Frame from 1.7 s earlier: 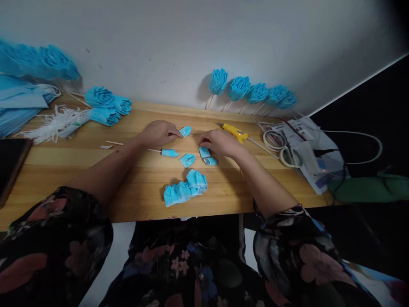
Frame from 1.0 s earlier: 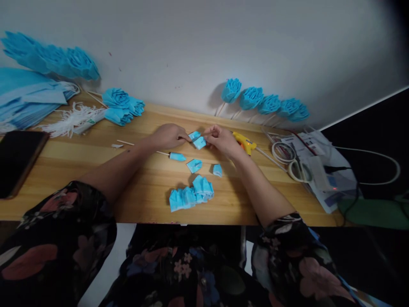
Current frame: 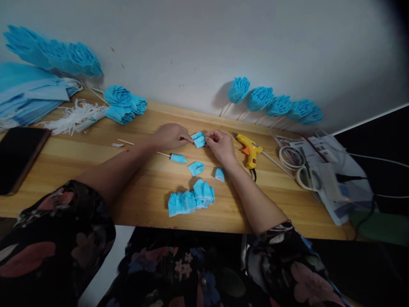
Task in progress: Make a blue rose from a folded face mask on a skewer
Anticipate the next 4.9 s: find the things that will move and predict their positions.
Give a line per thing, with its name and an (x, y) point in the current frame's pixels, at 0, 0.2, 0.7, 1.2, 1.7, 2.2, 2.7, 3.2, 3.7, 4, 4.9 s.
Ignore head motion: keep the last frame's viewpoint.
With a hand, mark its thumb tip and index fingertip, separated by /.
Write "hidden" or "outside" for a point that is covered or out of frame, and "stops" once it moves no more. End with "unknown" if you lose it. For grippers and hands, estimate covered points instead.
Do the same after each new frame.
left hand: (186, 140)/(192, 144) (186, 140)/(192, 144) (186, 140)/(192, 144) (186, 140)/(192, 144) (186, 140)/(192, 144) (186, 140)/(192, 144) (187, 141)/(193, 143) (186, 138)/(192, 140) (187, 139)/(194, 141) (187, 139)/(194, 142) (189, 130)/(193, 132)
right hand: (205, 138)/(203, 138) (205, 138)/(203, 138) (205, 137)/(201, 137) (205, 136)/(202, 136) (205, 136)/(200, 136) (204, 137)/(200, 136) (206, 138)/(197, 138) (207, 140)/(195, 139) (214, 135)/(203, 130) (213, 140)/(201, 138) (204, 137)/(203, 138)

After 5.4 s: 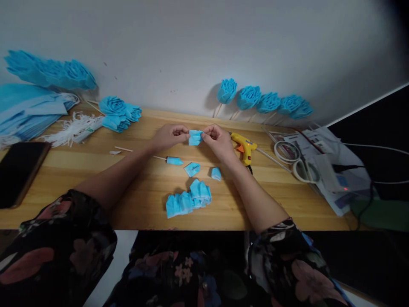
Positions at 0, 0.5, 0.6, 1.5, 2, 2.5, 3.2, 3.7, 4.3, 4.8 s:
blue folded mask petal: (195, 136) (198, 135) (198, 137) (192, 126) (199, 134) (201, 138) (202, 142) (201, 136) (201, 135) (199, 132)
blue folded mask petal: (195, 141) (198, 140) (198, 142) (192, 131) (200, 139) (201, 143) (202, 147) (202, 142) (201, 141) (200, 137)
left hand: (190, 136)/(186, 139) (193, 136)/(187, 139) (193, 138)/(187, 140) (187, 130)/(179, 132) (196, 136)/(186, 140) (196, 136)/(190, 138) (198, 140)/(191, 142) (197, 136)/(190, 137) (197, 139)/(190, 139) (195, 136)/(187, 137)
right hand: (200, 134)/(203, 135) (198, 137)/(200, 140) (199, 139)/(202, 141) (264, 99)/(253, 117) (202, 133)/(198, 125) (198, 141)/(194, 127) (203, 133)/(200, 127) (202, 134)/(198, 126) (201, 136)/(198, 125) (203, 131)/(200, 123)

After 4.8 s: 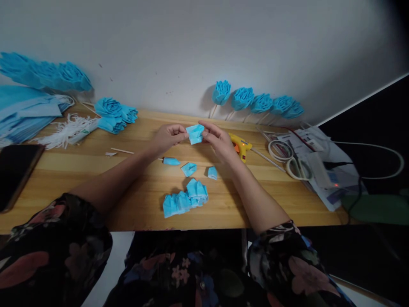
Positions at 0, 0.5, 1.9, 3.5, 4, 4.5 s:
blue folded mask petal: (195, 132) (195, 135) (191, 122) (191, 127) (191, 128) (194, 130)
blue folded mask petal: (196, 137) (196, 140) (193, 128) (192, 131) (193, 133) (196, 135)
blue folded mask petal: (189, 170) (189, 170) (189, 170) (188, 169) (192, 159) (192, 159)
left hand: (191, 137)/(184, 137) (192, 138)/(184, 139) (190, 126)/(179, 130) (187, 132)/(180, 133) (185, 133)/(182, 133) (189, 135)/(183, 136)
right hand: (199, 131)/(195, 123) (199, 133)/(194, 126) (233, 121)/(232, 106) (194, 165)/(192, 165) (202, 150)/(197, 150) unknown

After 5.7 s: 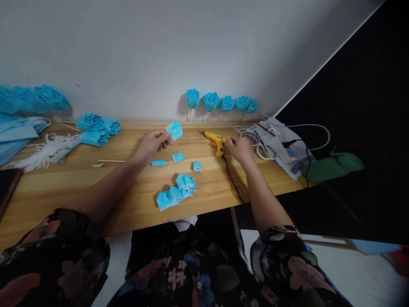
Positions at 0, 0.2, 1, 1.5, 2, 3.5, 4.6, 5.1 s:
yellow hot glue gun: (216, 141) (215, 138) (207, 130) (190, 134) (187, 135) (191, 134) (192, 133) (188, 137)
right hand: (220, 137)/(225, 146) (210, 147)/(218, 152) (211, 140)/(211, 147) (195, 146)/(196, 152) (194, 147)/(197, 155) (197, 146)/(199, 152) (197, 146)/(202, 154) (194, 150)/(198, 156)

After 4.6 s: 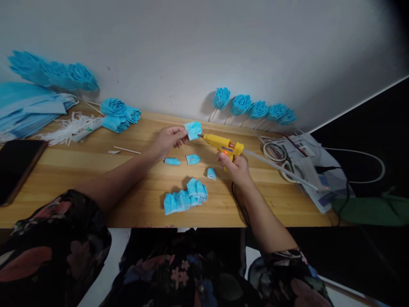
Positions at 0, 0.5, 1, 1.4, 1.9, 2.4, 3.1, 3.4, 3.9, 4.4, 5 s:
blue folded mask petal: (193, 130) (194, 130) (192, 129) (190, 125) (190, 124) (192, 127) (193, 128) (197, 133) (199, 134) stops
blue folded mask petal: (194, 134) (195, 134) (194, 133) (191, 130) (191, 128) (193, 131) (194, 132) (198, 138) (199, 140) stops
blue folded mask petal: (193, 159) (193, 159) (193, 159) (193, 159) (193, 159) (193, 159) (201, 149) stops
yellow hot glue gun: (225, 145) (218, 148) (221, 147) (229, 141) (235, 147) (242, 151) stops
left hand: (193, 131)/(185, 139) (192, 132)/(187, 140) (193, 131)/(186, 138) (189, 128)/(184, 134) (189, 126)/(183, 134) (190, 128)/(185, 136) (193, 131)/(185, 139) (196, 137)/(187, 142) (198, 138)/(189, 144) (198, 139)/(190, 145) (198, 141)/(189, 148)
right hand: (217, 152)/(219, 161) (212, 155)/(214, 162) (215, 153)/(215, 160) (223, 144)/(220, 153) (234, 144)/(237, 159) (205, 154)/(203, 155) (205, 146)/(205, 148) (205, 145)/(204, 147) (205, 145)/(205, 135) (204, 144)/(204, 142) (206, 139)/(205, 143)

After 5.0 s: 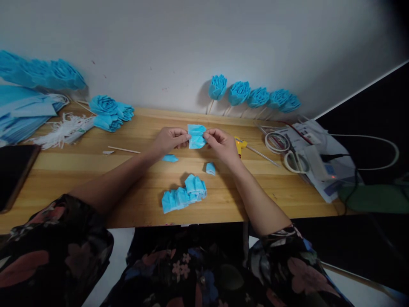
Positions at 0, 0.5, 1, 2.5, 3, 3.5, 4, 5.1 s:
left hand: (194, 136)/(186, 144) (196, 138)/(188, 145) (196, 132)/(191, 142) (197, 140)/(187, 143) (194, 137)/(186, 140) (195, 138)/(187, 142) (196, 134)/(192, 133) (196, 141)/(187, 142)
right hand: (202, 133)/(203, 137) (194, 141)/(193, 137) (196, 141)/(196, 133) (197, 137)/(195, 133) (201, 135)/(197, 130) (201, 135)/(196, 132) (196, 140)/(194, 136) (200, 137)/(196, 128)

